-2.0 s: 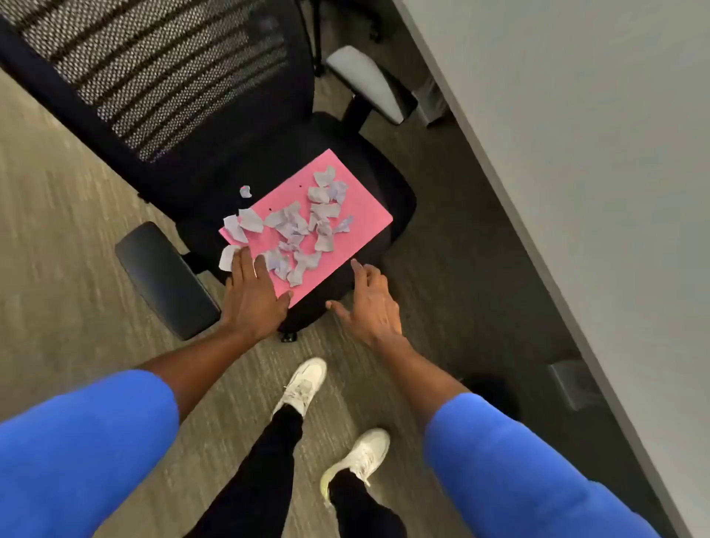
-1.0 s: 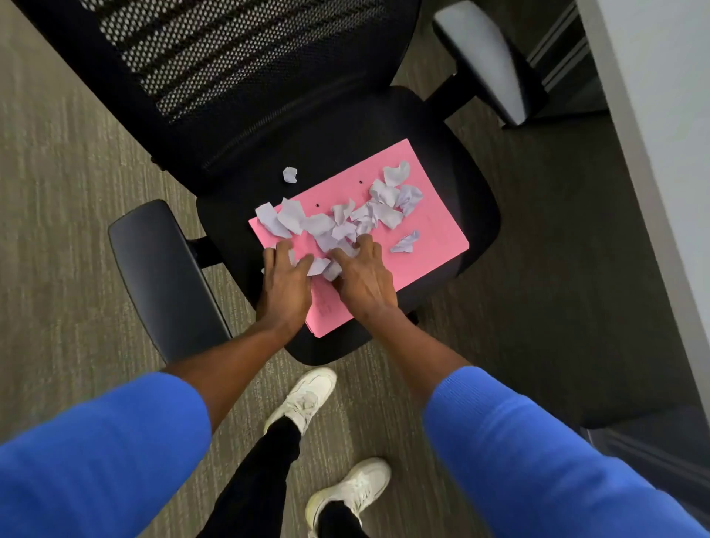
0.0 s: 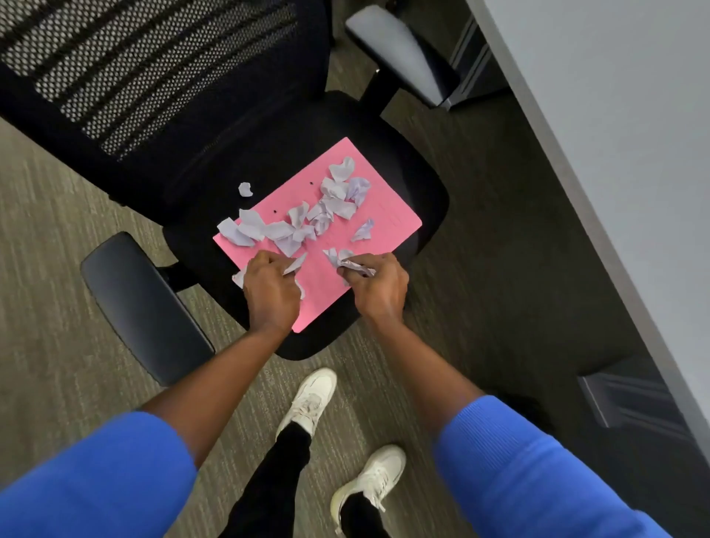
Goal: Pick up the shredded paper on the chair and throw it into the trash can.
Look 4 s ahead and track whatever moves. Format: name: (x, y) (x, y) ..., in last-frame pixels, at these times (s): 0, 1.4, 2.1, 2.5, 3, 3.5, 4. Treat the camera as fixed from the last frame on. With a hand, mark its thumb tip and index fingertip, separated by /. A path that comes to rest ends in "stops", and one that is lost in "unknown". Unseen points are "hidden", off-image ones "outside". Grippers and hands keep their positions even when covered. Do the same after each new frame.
white paper scraps: (294, 265) (528, 430) hidden hidden hidden hidden hidden
white paper scraps: (349, 263) (544, 459) hidden hidden hidden hidden hidden
white paper scraps: (257, 226) (257, 226) (257, 226) (257, 226) (257, 226) (265, 228) (289, 238)
white paper scraps: (326, 211) (326, 211) (326, 211) (326, 211) (326, 211) (319, 215) (306, 230)
left hand: (281, 279)/(290, 266) (532, 435)/(518, 419) (497, 429)/(487, 426) (432, 383)/(428, 393) (332, 293)/(251, 264) (300, 261)/(248, 223) (292, 255)/(278, 221)
right hand: (343, 268)/(348, 261) (534, 455)/(539, 457) (525, 430)/(531, 422) (466, 355)/(475, 336) (350, 282)/(383, 228) (291, 250)/(313, 192) (300, 241)/(299, 215)

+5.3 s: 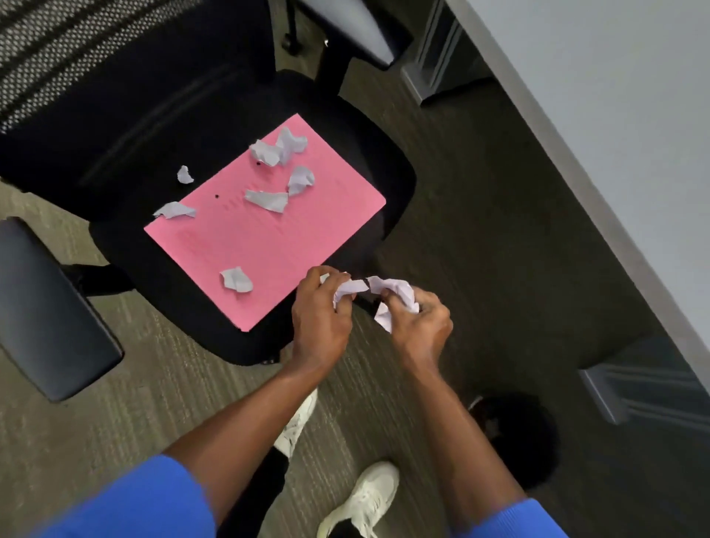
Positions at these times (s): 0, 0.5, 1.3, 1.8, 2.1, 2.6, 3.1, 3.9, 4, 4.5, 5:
white paper scraps: (346, 288) (486, 404) (523, 440) hidden hidden hidden hidden hidden hidden hidden hidden
white paper scraps: (394, 297) (504, 431) (521, 440) hidden hidden hidden hidden hidden hidden hidden hidden
white paper scraps: (174, 210) (174, 210) (174, 210) (174, 210) (174, 210) (174, 210) (174, 210) (181, 195) (181, 190) (182, 178) (274, 200)
white paper scraps: (281, 166) (281, 166) (281, 166) (281, 166) (281, 166) (281, 166) (281, 166) (270, 166) (270, 167) (275, 183) (345, 239)
left hand: (344, 294)/(349, 280) (477, 404)/(480, 395) (529, 463)/(519, 421) (495, 419)/(484, 409) (442, 355)/(435, 356) (277, 281)/(217, 246) (230, 254)/(176, 214) (196, 201)/(167, 180) (193, 194)/(158, 165) (183, 185)/(179, 174) (276, 202)/(279, 195)
right hand: (386, 291)/(387, 284) (506, 433)/(507, 442) (537, 454)/(549, 446) (509, 409)/(522, 396) (466, 334)/(486, 314) (319, 247)/(360, 200) (256, 209)/(279, 135) (265, 191)/(262, 168) (265, 190)/(264, 170) (275, 197)/(274, 187) (336, 250)/(335, 237)

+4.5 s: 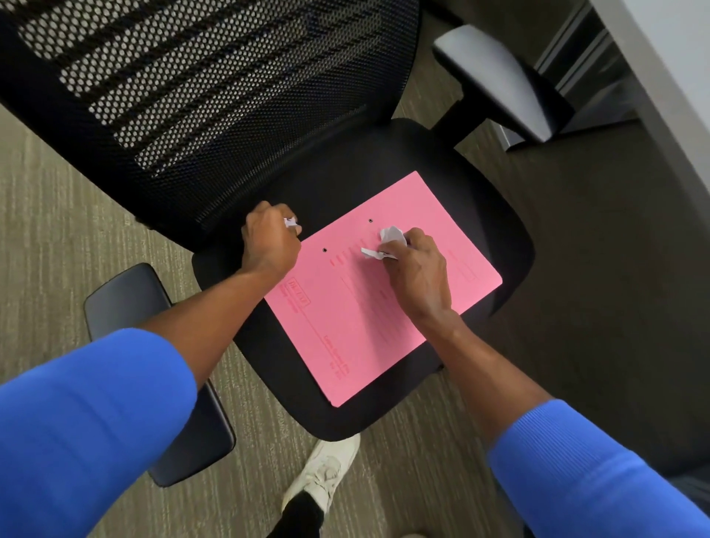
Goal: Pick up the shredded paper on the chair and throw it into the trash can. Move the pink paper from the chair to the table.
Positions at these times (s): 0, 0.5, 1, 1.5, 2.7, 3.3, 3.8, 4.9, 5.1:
white paper scraps: (292, 224) (393, 271) (529, 448) outside hidden hidden hidden hidden hidden
white paper scraps: (386, 243) (458, 321) (563, 498) outside hidden hidden hidden hidden hidden
pink paper folder: (377, 285) (377, 285) (377, 285) (377, 285) (377, 285) (377, 285) (377, 285) (421, 336) (448, 393)
left hand: (292, 232)/(289, 219) (396, 273)/(398, 264) (534, 460)/(534, 444) outside outside (482, 462)/(473, 468) (376, 322)/(364, 322) (349, 318)/(328, 312) (366, 367)/(347, 353)
right hand: (387, 262)/(387, 249) (451, 336)/(452, 321) (563, 516)/(562, 494) outside outside (492, 501)/(490, 481) (422, 402)/(432, 381) (471, 438)/(486, 419) (508, 526)/(520, 498)

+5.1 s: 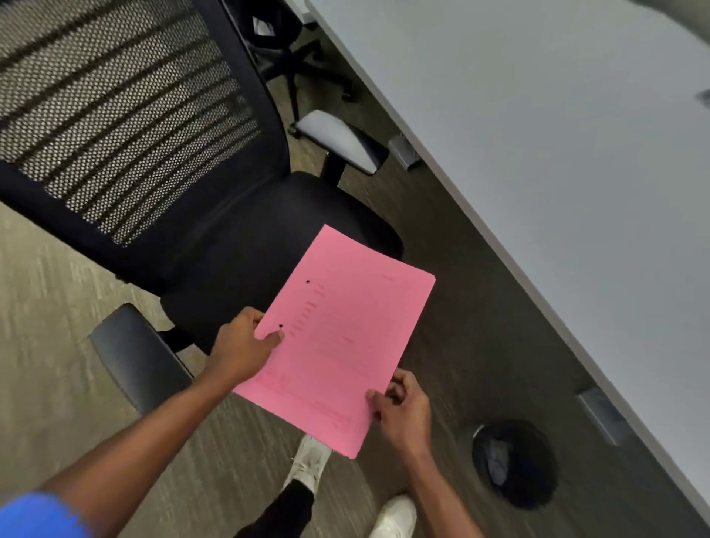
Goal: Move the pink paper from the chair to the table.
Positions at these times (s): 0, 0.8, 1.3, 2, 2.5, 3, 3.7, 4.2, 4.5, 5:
pink paper folder: (336, 337) (531, 405) (577, 353) (561, 173) (577, 142) (610, 108) (631, 75) (635, 78) (639, 76) (628, 62)
left hand: (280, 332)/(266, 326) (447, 423)/(435, 398) (499, 357)/(488, 324) (487, 150)/(482, 127) (515, 116)/(513, 100) (556, 81)/(562, 70) (594, 39)/(595, 32) (595, 42)/(593, 33) (600, 41)/(595, 18) (567, 73)/(576, 72)
right hand: (375, 399)/(379, 382) outside/(664, 505) (705, 469)/outside (647, 224)/(663, 204) (651, 176)/(663, 154) (666, 130)/(682, 111) (672, 92)/(693, 91) (672, 90)/(695, 91) (680, 86)/(697, 97) (649, 145)/(659, 137)

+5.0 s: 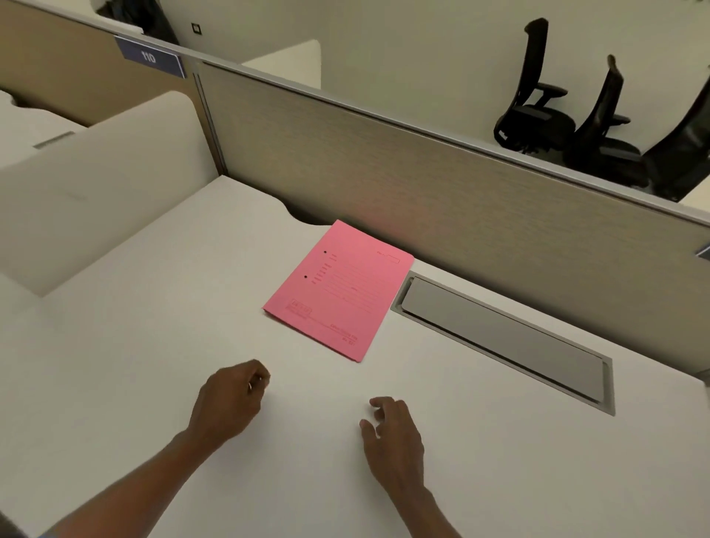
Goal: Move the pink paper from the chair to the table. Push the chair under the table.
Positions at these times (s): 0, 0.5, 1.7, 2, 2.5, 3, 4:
left hand: (257, 385)/(263, 385) outside outside unknown
right hand: (366, 421)/(371, 404) outside outside outside unknown

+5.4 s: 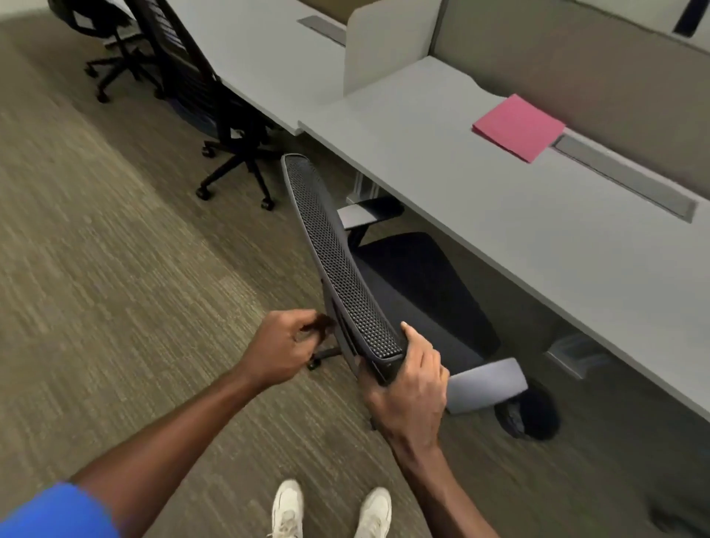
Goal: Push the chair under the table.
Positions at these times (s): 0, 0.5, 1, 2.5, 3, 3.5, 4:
black mesh office chair: (377, 305) (380, 297) (396, 306) (446, 279) (442, 271) stops
left hand: (326, 330)/(336, 324) (305, 240)/(291, 203) (347, 246)/(337, 199) (446, 210)/(420, 184) (439, 192)/(418, 168) (444, 188)/(422, 166) (443, 187)/(422, 165)
right hand: (363, 362)/(405, 326) (371, 335)/(413, 325) (432, 344)/(468, 324) (548, 273)/(560, 259) (534, 255)/(547, 244) (535, 251)/(550, 238) (534, 250)/(550, 237)

